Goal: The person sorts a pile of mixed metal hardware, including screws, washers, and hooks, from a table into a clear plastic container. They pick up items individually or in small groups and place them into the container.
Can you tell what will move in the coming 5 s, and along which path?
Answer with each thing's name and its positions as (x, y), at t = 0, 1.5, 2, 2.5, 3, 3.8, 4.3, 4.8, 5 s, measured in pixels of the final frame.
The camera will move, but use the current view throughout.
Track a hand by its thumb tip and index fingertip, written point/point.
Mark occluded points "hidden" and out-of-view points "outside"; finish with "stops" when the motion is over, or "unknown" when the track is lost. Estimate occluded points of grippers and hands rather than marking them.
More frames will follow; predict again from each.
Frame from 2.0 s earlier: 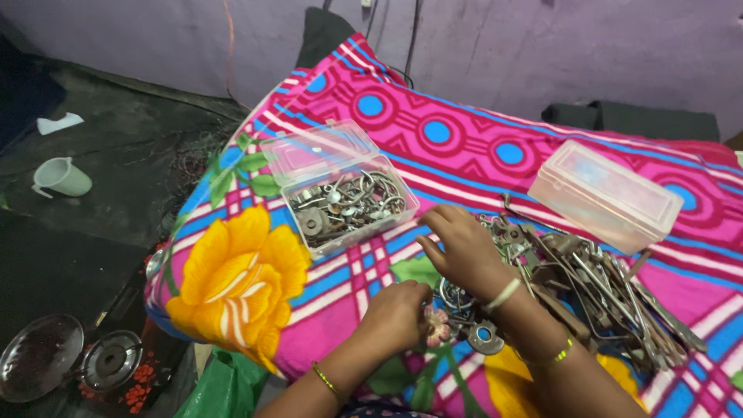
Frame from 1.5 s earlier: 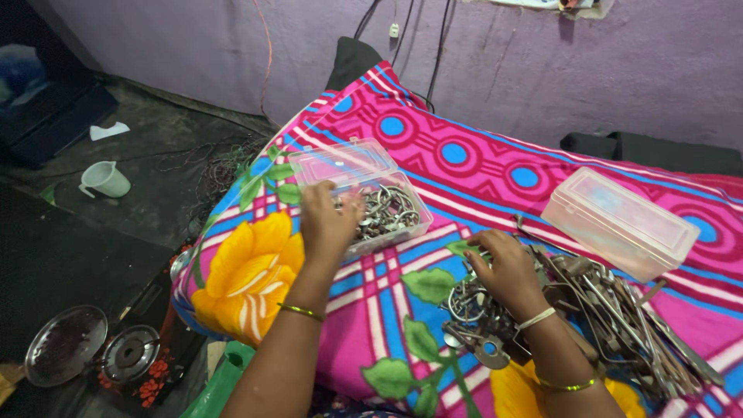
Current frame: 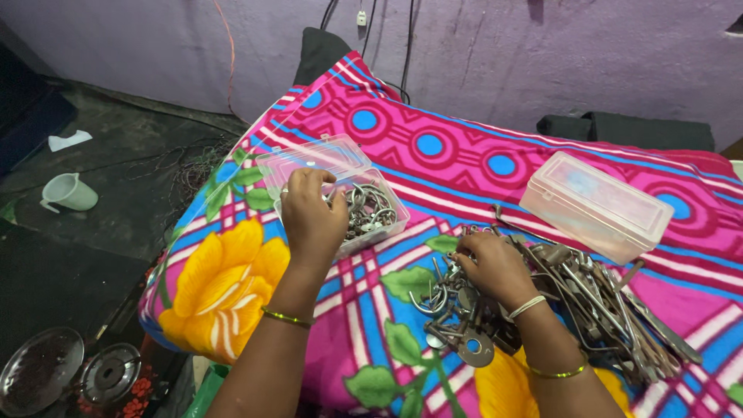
curved silver hook: (424, 309) (439, 212) (438, 213) (360, 173) (346, 193) (339, 186) stops
curved silver hook: (440, 300) hidden (444, 242) (354, 181) (349, 197) (357, 192) stops
long thin screw: hidden hidden hidden (428, 251) (428, 251) (428, 251) (436, 250) (444, 249) (441, 253)
left hand: (342, 195)/(334, 182) (436, 228)/(438, 233) (438, 228)/(439, 232) (362, 187)/(352, 182) (398, 221)/(373, 204) (408, 227)/(361, 192) (430, 259)/(430, 253) (448, 247)/(448, 249) (446, 243)/(448, 241)
right hand: (455, 258)/(460, 251) (450, 247)/(448, 251) (449, 251)/(449, 252) (456, 243)/(457, 245) (444, 255)/(452, 251) (448, 254)/(459, 250) (447, 270)/(450, 269) (449, 248)/(455, 242) (453, 242)/(458, 238)

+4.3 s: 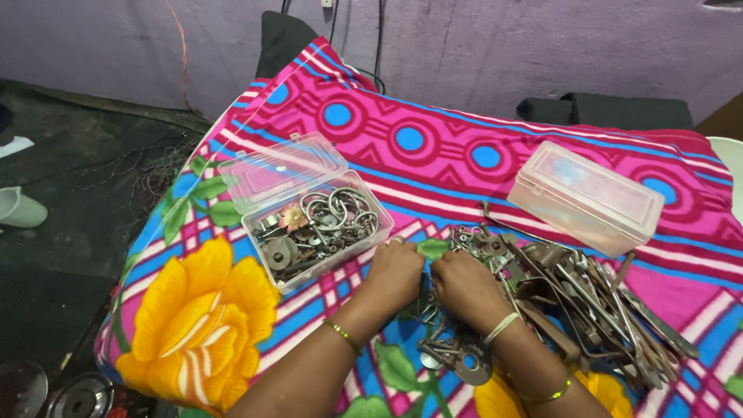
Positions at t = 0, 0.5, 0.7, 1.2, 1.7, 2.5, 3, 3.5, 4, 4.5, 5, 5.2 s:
long thin screw: (423, 262) (431, 260) (429, 266) (324, 209) hidden hidden hidden hidden hidden hidden hidden hidden
small metal screw: hidden hidden hidden hidden hidden (451, 253) (431, 264) hidden hidden hidden hidden hidden
left hand: (416, 268)/(416, 261) (434, 253)/(435, 255) (432, 250)/(434, 247) (338, 206)/(327, 199) (418, 266)/(414, 255) (427, 287)/(424, 281) (426, 249)/(441, 256) (382, 222)/(366, 200) (428, 267)/(423, 254) (391, 232)/(395, 228) (341, 209)/(336, 192) (345, 214)/(331, 194)
right hand: (436, 279)/(438, 277) (437, 258)/(442, 250) (441, 252)/(445, 246) (446, 253)/(451, 248) (434, 291)/(434, 282) (460, 251)/(460, 245) (445, 257)/(446, 243) (450, 256)/(451, 246) (445, 287)/(437, 286) (439, 264)/(440, 249) (419, 292)/(416, 279) (419, 292)/(419, 280)

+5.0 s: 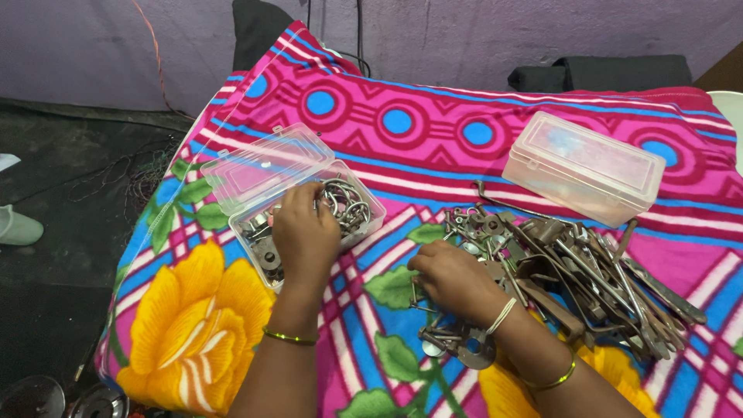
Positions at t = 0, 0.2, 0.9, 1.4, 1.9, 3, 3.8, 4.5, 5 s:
dark metal screw: hidden hidden hidden hidden (425, 250) (327, 201) hidden hidden hidden
left hand: (326, 203)/(320, 187) (332, 208)/(316, 188) (399, 228)/(398, 220) (357, 205)/(353, 204) (411, 237)/(403, 226) (340, 191)/(339, 182) (421, 253)/(422, 250) (336, 202)/(337, 192) (418, 288)/(425, 277)
right hand: (417, 281)/(413, 268) (417, 282)/(416, 268) (438, 258)/(441, 248) (405, 288)/(411, 278) (432, 251)/(427, 235) (440, 294)/(431, 287) (426, 260)/(426, 254) (433, 252)/(432, 244) (443, 251)/(440, 243)

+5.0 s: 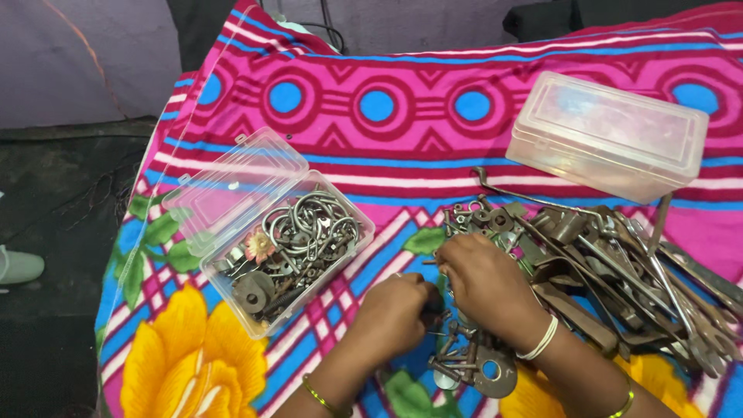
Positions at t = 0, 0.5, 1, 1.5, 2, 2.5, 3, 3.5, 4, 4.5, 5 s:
short silver screw: hidden (424, 283) (382, 250) hidden hidden hidden hidden hidden hidden hidden hidden
thin metal nail: hidden hidden hidden hidden hidden (422, 278) (367, 247) hidden hidden hidden hidden
left hand: (424, 314)/(430, 299) (429, 293)/(423, 273) (392, 252)/(389, 241) (394, 256)/(384, 242) (417, 311)/(420, 303) (416, 277)/(425, 267) (368, 249)/(375, 244) (372, 246)/(353, 231) (421, 268)/(423, 263) (413, 268)/(418, 256) (345, 230)/(324, 209)
right hand: (446, 272)/(441, 262) (444, 258)/(444, 249) (435, 294)/(436, 284) (447, 320)/(444, 311) (447, 317)/(445, 313) (431, 281)/(439, 275) (425, 272)/(429, 262) (413, 322)/(415, 313) (428, 288)/(425, 278) (424, 271)/(425, 262) (442, 284)/(429, 268)

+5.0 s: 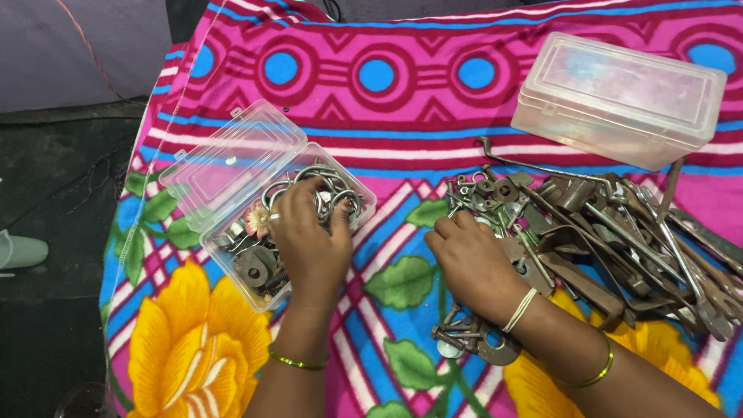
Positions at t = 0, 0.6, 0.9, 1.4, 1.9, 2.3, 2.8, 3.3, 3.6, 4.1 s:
small metal bolt: hidden hidden hidden hidden hidden (430, 248) (365, 221) (303, 188) (297, 190) hidden
left hand: (344, 205)/(321, 184) (424, 249)/(427, 224) (437, 265)/(436, 235) (424, 252)/(425, 233) (314, 207)/(306, 190) (420, 252)/(424, 221) (382, 216)/(377, 206) (310, 191)/(302, 186) (302, 195)/(293, 190) (296, 201)/(285, 191)
right hand: (444, 257)/(431, 242) (430, 244)/(426, 235) (432, 244)/(427, 236) (438, 255)/(437, 238) (441, 262)/(432, 257) (437, 239)/(436, 223) (453, 228)/(453, 198) (468, 247)/(463, 233) (461, 250)/(453, 241) (462, 249)/(454, 239)

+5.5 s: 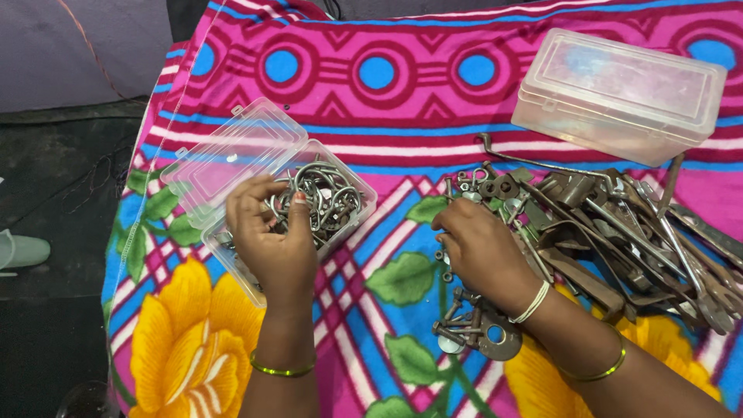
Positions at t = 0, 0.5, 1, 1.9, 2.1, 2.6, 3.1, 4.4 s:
left hand: (304, 196)/(289, 189) (428, 240)/(423, 224) (377, 213)/(375, 210) (437, 245)/(432, 227) (433, 243)/(429, 225) (435, 243)/(430, 226) (433, 245)/(428, 226) (426, 240)/(421, 229)
right hand: (439, 236)/(438, 224) (440, 237)/(434, 226) (446, 231)/(440, 219) (454, 229)/(455, 192) (456, 230)/(453, 205) (457, 234)/(453, 219) (447, 242)/(445, 234) (434, 232)/(434, 221)

